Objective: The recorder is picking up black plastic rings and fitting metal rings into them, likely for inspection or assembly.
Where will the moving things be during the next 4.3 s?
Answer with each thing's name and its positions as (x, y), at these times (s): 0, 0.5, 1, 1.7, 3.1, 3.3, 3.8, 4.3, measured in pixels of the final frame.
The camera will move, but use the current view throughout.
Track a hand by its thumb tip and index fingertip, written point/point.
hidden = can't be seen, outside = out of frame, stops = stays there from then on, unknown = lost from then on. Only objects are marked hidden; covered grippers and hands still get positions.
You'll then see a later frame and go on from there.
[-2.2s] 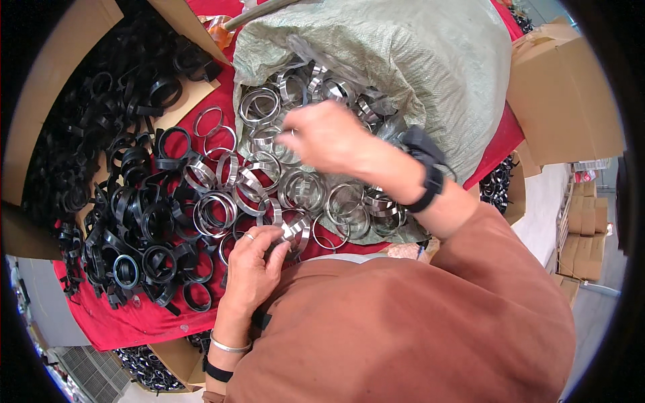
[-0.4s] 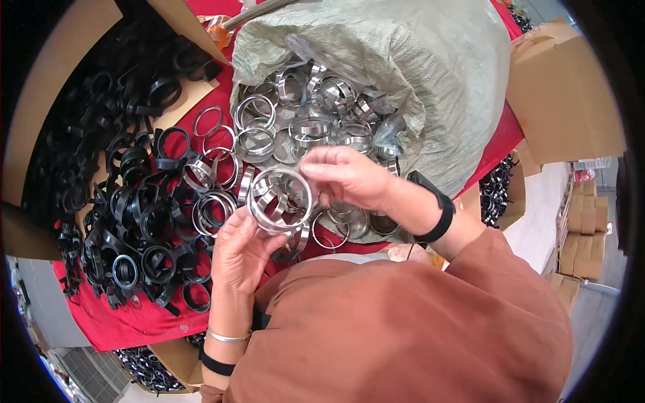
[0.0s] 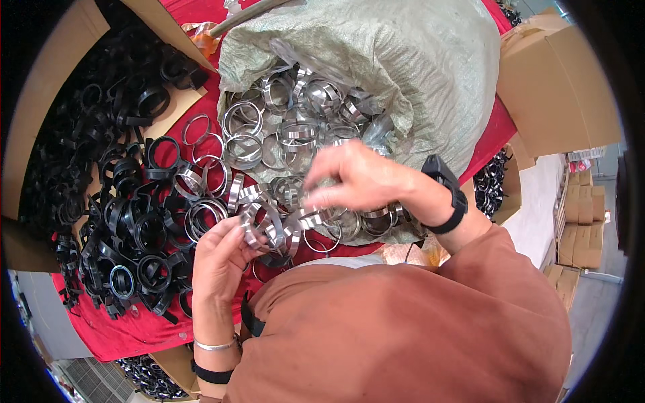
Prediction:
tangled cluster of metal rings: hidden hidden hidden hidden (241, 174) (227, 176) (243, 191) (252, 188)
left hand: (232, 227)/(241, 224) (239, 213)/(234, 204) (258, 212)/(254, 201) (257, 203)/(250, 197) (238, 199)/(236, 192) (190, 199)/(194, 193) (244, 194)/(243, 195) (273, 211)/(236, 176)
right hand: (314, 203)/(301, 172) (313, 114)/(312, 116) (288, 148)/(278, 141) (273, 135)/(254, 122) (268, 203)/(262, 196) (275, 178)/(272, 178) (275, 190)/(262, 187) (328, 125)/(321, 103)

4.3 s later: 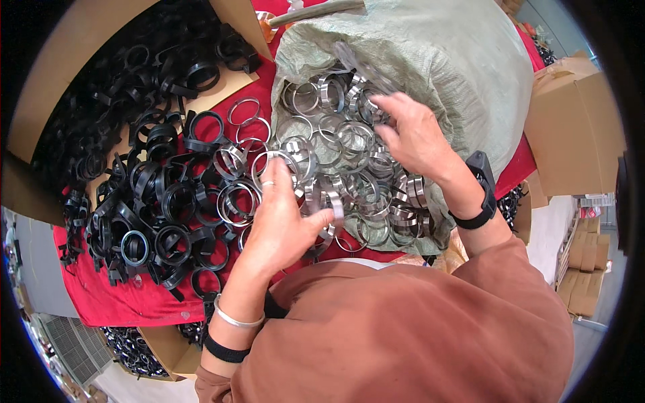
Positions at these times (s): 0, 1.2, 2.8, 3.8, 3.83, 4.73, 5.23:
black plastic ring with metal insert: hidden hidden (256, 233) (257, 236) (259, 236) (249, 250) (248, 249)
left hand: (316, 202)/(286, 161) (318, 218)/(313, 197) (269, 264)/(249, 242) (255, 266)/(240, 258) (254, 267)/(239, 260) (250, 276)/(232, 276) (243, 287)/(230, 276)
right hand: (381, 131)/(377, 110) (254, 142)/(251, 134) (301, 259)/(264, 240) (293, 254)/(280, 242) (293, 245)/(284, 236) (325, 219)/(331, 214) (299, 278)/(296, 264)

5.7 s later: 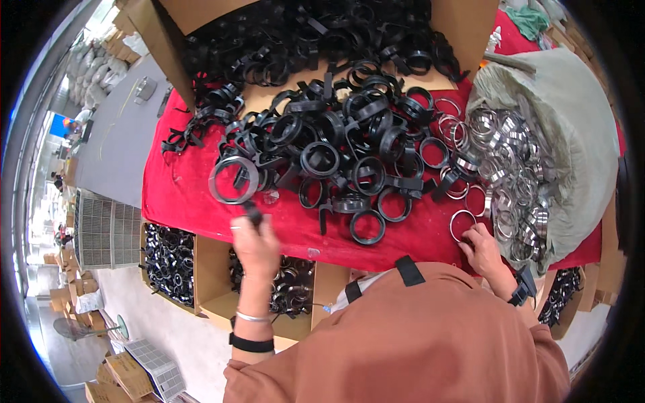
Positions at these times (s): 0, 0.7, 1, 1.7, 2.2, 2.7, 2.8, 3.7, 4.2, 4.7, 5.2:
black plastic ring with metal insert: (234, 180) (195, 164) stops
black plastic ring with tab: hidden hidden hidden hidden hidden (445, 203) (443, 205) (484, 198) (486, 179) (474, 185) (481, 196)
shiny metal ring: (463, 226) (463, 226) (463, 226) (463, 226) (463, 226) (463, 226) (463, 226) (476, 208) (480, 213) (498, 192) (470, 196)
left hand: (271, 221)/(258, 221) (218, 169)/(201, 162) (227, 140)/(220, 133) (249, 126)/(253, 121) (307, 179)/(300, 159) (378, 192)/(393, 197) (362, 189)/(387, 201) (458, 227)/(446, 211) (443, 205)/(443, 186) (428, 178)/(440, 174) (441, 188)/(441, 174)
right hand: (463, 246)/(467, 237) (461, 252)/(468, 233) (460, 258)/(467, 241) (447, 244)/(453, 235) (406, 187)/(407, 178) (465, 216)/(479, 199) (460, 240)/(482, 218) (467, 229)/(475, 203) (465, 240)/(487, 186) (483, 222)/(500, 167) (461, 222)/(472, 171)

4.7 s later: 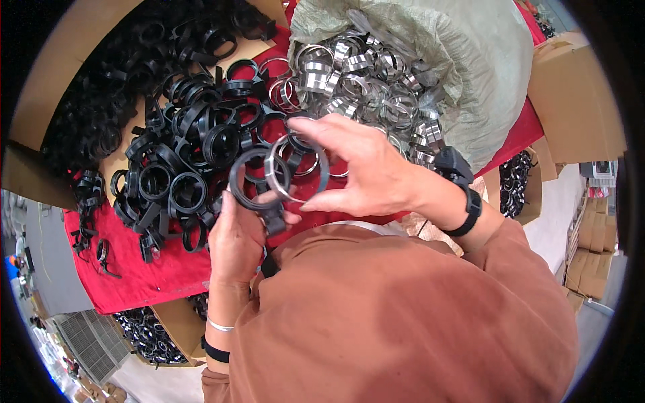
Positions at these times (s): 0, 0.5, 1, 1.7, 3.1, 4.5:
black plastic ring with tab: (259, 178) (273, 188) (253, 197) (102, 259) (120, 263) (120, 263)
shiny metal ring: (298, 168) (272, 187) (255, 195) (103, 258) (120, 263) (120, 263)
left hand: (224, 189)/(253, 166) (240, 193)/(252, 166) (245, 210)/(256, 201) (115, 260)/(110, 262) (135, 292)/(134, 286) (244, 222)/(206, 173)
right hand: (312, 203)/(296, 129) (290, 212)/(272, 150) (290, 183)/(285, 186) (303, 185)/(297, 183) (297, 209)/(300, 199) (325, 163)/(324, 159)

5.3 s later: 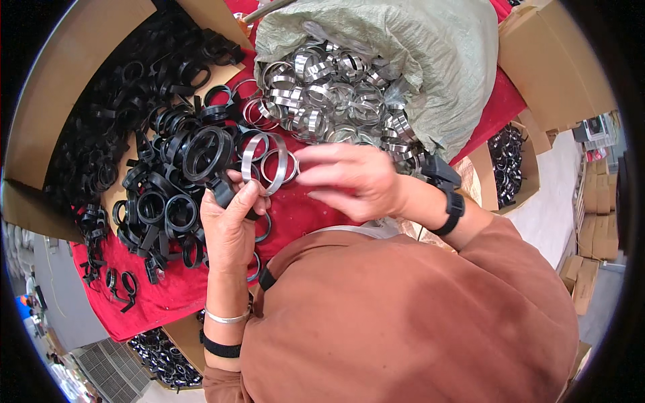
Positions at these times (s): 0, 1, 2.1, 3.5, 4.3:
black plastic ring with tab: (208, 154) (178, 180) (174, 189) (186, 210) (212, 216)
shiny metal ring: (264, 163) (209, 184) (217, 217) (233, 186) (211, 215)
left hand: (249, 187)/(242, 175) (197, 187)/(223, 187) (189, 194)/(215, 197) (230, 230)/(232, 211) (224, 223)/(233, 205)
right hand: (319, 187)/(311, 176) (504, 318)/(436, 345) (264, 198)/(234, 188) (265, 204)/(228, 149) (258, 228)/(223, 186)

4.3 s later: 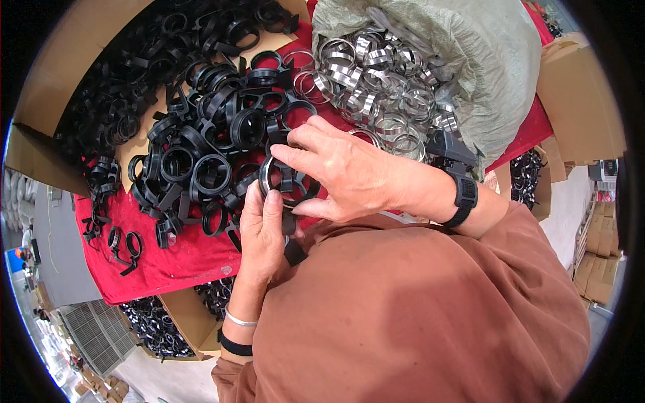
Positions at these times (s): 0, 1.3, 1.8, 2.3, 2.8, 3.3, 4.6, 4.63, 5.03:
black plastic ring with tab: (290, 177) (134, 264) (109, 261) stops
shiny metal ring: (288, 175) (134, 264) (109, 261) stops
black plastic ring with tab: (290, 200) (290, 200) (293, 195) (320, 154) (286, 197) (245, 191) (261, 153) (263, 158) (281, 165)
shiny metal ring: (325, 142) (325, 142) (325, 142) (325, 142) (325, 142) (321, 149) (332, 199) (337, 197) (294, 172)
left hand: (270, 192)/(280, 174) (149, 263)/(143, 270) (141, 240)/(128, 240) (290, 210)/(240, 187) (299, 224)/(302, 217) (275, 205)/(271, 200) (290, 192)/(287, 175) (292, 195)/(288, 178) (304, 207)/(296, 185)
right hand: (308, 202)/(281, 150) (306, 193)/(307, 189) (313, 214)/(309, 201) (345, 138)/(342, 163) (315, 172)/(325, 160) (324, 171)/(321, 124) (349, 219)/(329, 172) (350, 217)/(335, 167) (307, 199)/(303, 136)

